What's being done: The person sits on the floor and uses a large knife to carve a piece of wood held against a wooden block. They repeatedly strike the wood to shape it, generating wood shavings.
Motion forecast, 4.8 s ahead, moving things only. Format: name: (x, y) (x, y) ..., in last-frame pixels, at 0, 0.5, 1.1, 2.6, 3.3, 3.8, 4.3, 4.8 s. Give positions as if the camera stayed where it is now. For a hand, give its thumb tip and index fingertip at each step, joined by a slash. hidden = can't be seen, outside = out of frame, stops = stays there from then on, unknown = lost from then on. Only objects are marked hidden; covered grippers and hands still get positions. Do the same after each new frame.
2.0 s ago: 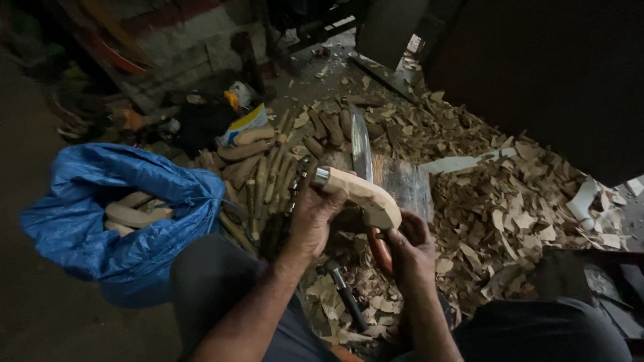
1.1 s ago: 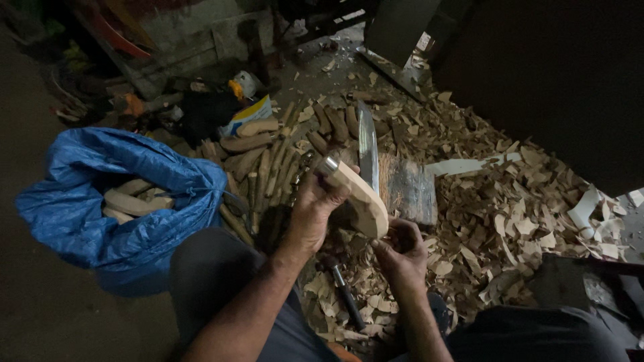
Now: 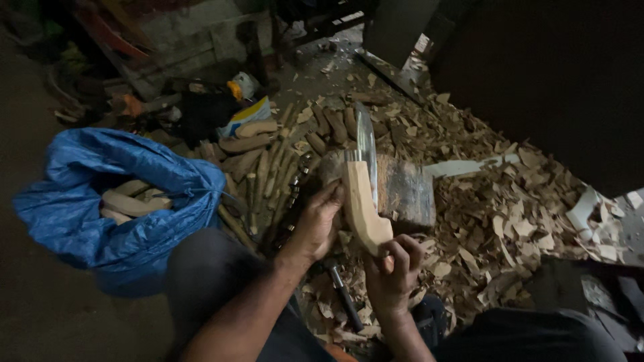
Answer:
curved wooden handle with metal ferrule: (362, 206) (366, 209) (364, 215) (342, 228) (343, 201) stops
large knife with orange-brown handle: (368, 156) (368, 156) (368, 156) (368, 156) (387, 179) (381, 156) (390, 158) (388, 166)
left hand: (340, 188)/(356, 181) (345, 191)/(365, 183) (343, 193)/(365, 187) (332, 206)/(336, 203) (331, 200)/(333, 190) (339, 195)/(333, 185) (344, 197)/(336, 184) (349, 201)/(338, 188)
right hand: (373, 249)/(387, 243) (356, 255)/(387, 231) (356, 255)/(383, 231) (333, 259)/(357, 225) (386, 245)/(393, 222) (372, 266)/(374, 262) (365, 256)/(366, 240) (368, 266)/(367, 245)

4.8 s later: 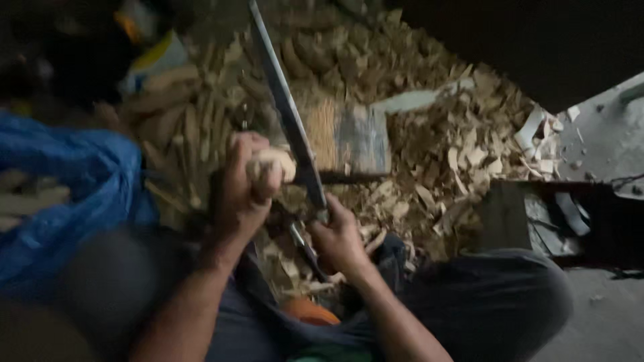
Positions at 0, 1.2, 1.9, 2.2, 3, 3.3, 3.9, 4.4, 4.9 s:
curved wooden handle with metal ferrule: (272, 166) (289, 164) (289, 159) (278, 156) (272, 168) (276, 164) (282, 161) (280, 166) (278, 168)
large knife with orange-brown handle: (295, 136) (306, 119) (340, 117) (339, 138) (328, 137) (307, 166) (335, 125) (290, 139) (304, 148)
left hand: (276, 166)/(263, 148) (298, 170)/(281, 151) (285, 177)/(277, 134) (293, 170)/(287, 142) (290, 179)/(274, 146) (288, 179)/(274, 151) (291, 178)/(277, 150) (286, 169)/(283, 149) (281, 178)/(276, 152)
right hand: (314, 228)/(310, 207) (320, 218)/(316, 192) (350, 233)/(350, 236) (334, 220)/(330, 222) (328, 231)/(324, 235) (319, 215)/(318, 204) (335, 218)/(331, 219) (314, 212)/(314, 209) (308, 217)/(306, 226)

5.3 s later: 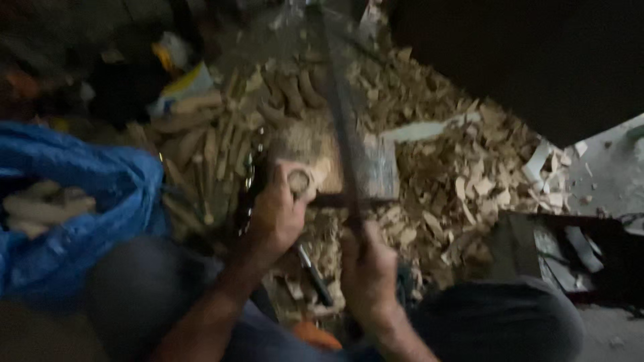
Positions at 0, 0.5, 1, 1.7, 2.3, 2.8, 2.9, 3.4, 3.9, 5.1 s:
large knife with orange-brown handle: (347, 151) (359, 133) (391, 140) (321, 157) (334, 171) (334, 159) (338, 146) (332, 152) (326, 159) (321, 166)
left hand: (310, 194)/(301, 169) (310, 184)/(298, 157) (310, 194)/(296, 167) (306, 200)/(306, 176) (302, 214)/(296, 178) (299, 209)/(296, 170) (318, 195)/(302, 171) (317, 200)/(303, 173) (307, 203)/(304, 165) (292, 208)/(298, 166)
right hand: (349, 233)/(345, 233) (350, 229)/(346, 232) (358, 236)/(355, 233) (328, 231)/(327, 226) (333, 228)/(327, 231) (336, 243)/(333, 235) (345, 231)/(340, 220) (348, 235)/(343, 222) (341, 231)/(334, 230) (333, 244)/(328, 228)

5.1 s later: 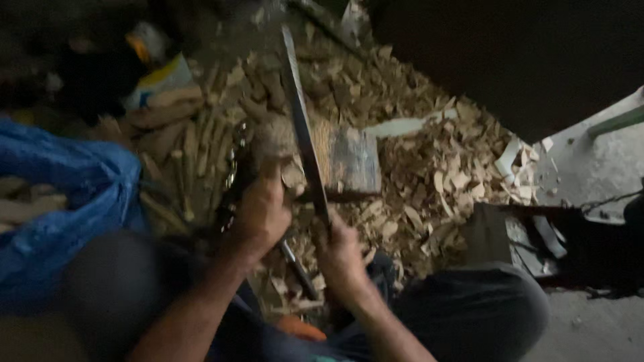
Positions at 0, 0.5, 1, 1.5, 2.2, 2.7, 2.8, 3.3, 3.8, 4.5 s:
curved wooden handle with metal ferrule: (292, 175) (287, 174) (286, 181) (280, 176) (282, 168) (284, 168) (284, 174) (279, 174) (279, 165) (286, 176)
large knife with orange-brown handle: (307, 156) (312, 159) (307, 170) (295, 155) (349, 125) (351, 126) (294, 152) (307, 162) (311, 162) (296, 141)
left hand: (279, 198)/(284, 156) (273, 183)/(277, 146) (296, 186)/(281, 161) (279, 193)/(275, 158) (292, 183)/(278, 152) (275, 189)/(271, 157) (278, 190)/(273, 155) (289, 184)/(277, 156) (291, 178)/(281, 155) (290, 188)/(286, 156)
right hand: (320, 233)/(315, 217) (312, 235)/(309, 232) (312, 216)/(307, 210) (312, 219)/(308, 210) (335, 216)/(329, 218) (323, 222)/(317, 219) (311, 211)/(310, 205) (318, 210)/(314, 204) (313, 223)/(311, 223) (313, 218)/(314, 218)

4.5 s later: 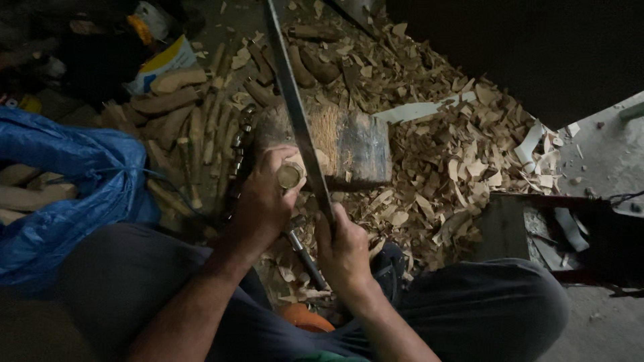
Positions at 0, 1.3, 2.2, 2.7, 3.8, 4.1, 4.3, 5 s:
curved wooden handle with metal ferrule: (292, 173) (289, 162) (281, 176) (284, 175) (281, 173) (283, 167) (277, 173) (272, 174)
large knife with orange-brown handle: (302, 136) (304, 147) (357, 137) (346, 130) (284, 141) (350, 123) (290, 139) (288, 140)
left hand: (296, 185)/(292, 153) (295, 168)/(289, 148) (282, 191)/(271, 161) (277, 198)/(276, 164) (283, 188)/(278, 155) (277, 188)/(273, 156) (273, 194)/(276, 162) (274, 182)/(274, 158)
right hand: (321, 216)/(321, 216) (320, 221)/(321, 211) (324, 230)/(320, 238) (326, 229)/(320, 229) (308, 210)/(303, 201) (327, 219)/(325, 223) (306, 211)/(303, 212) (305, 223)/(299, 220)

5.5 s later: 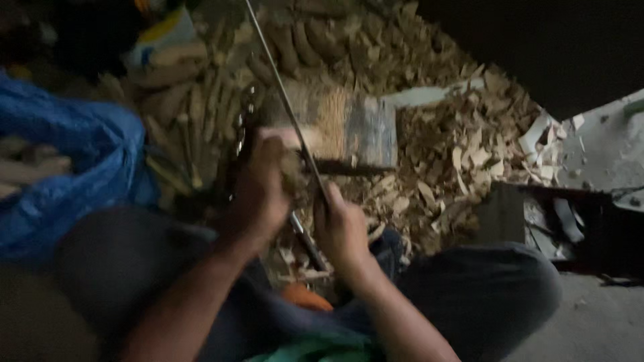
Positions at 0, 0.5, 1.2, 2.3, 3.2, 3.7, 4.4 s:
curved wooden handle with metal ferrule: (292, 161) (291, 157) (286, 151) (284, 159) (290, 156) (286, 157) (290, 148)
large knife with orange-brown handle: (297, 126) (382, 114) (306, 125) (307, 136) (306, 125) (314, 133) (355, 103)
left hand: (285, 180)/(291, 144) (282, 175)/(283, 140) (276, 176)/(289, 132) (289, 169)/(286, 131) (297, 167)/(292, 135) (286, 165)/(282, 138) (295, 165)/(283, 134)
right hand: (324, 211)/(322, 206) (337, 212)/(333, 216) (314, 206)/(307, 194) (311, 198)/(308, 202) (322, 202)/(318, 195) (316, 211)/(312, 207) (340, 209)/(334, 209)

